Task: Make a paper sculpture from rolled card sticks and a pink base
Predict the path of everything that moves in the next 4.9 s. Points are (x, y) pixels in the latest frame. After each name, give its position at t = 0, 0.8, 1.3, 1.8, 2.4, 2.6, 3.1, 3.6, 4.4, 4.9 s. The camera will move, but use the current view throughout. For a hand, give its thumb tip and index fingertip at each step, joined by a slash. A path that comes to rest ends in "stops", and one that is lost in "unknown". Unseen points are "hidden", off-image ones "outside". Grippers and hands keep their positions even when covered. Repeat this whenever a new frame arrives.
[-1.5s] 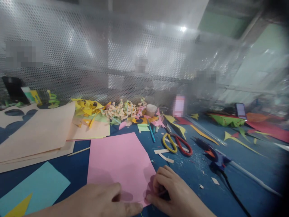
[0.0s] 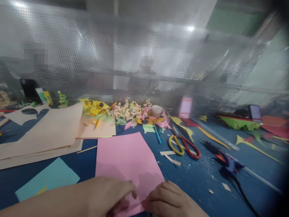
pink card sheet: (126, 167) (126, 168) (127, 168) (126, 169) (125, 170) (125, 170) (126, 168) (126, 167) (121, 163) (122, 130)
left hand: outside outside/(110, 214) (98, 216)/(105, 213) outside/(106, 212) outside/(107, 212) outside/(109, 214) (114, 214)/(117, 212) outside (109, 117)/(118, 135) (112, 111)/(123, 107)

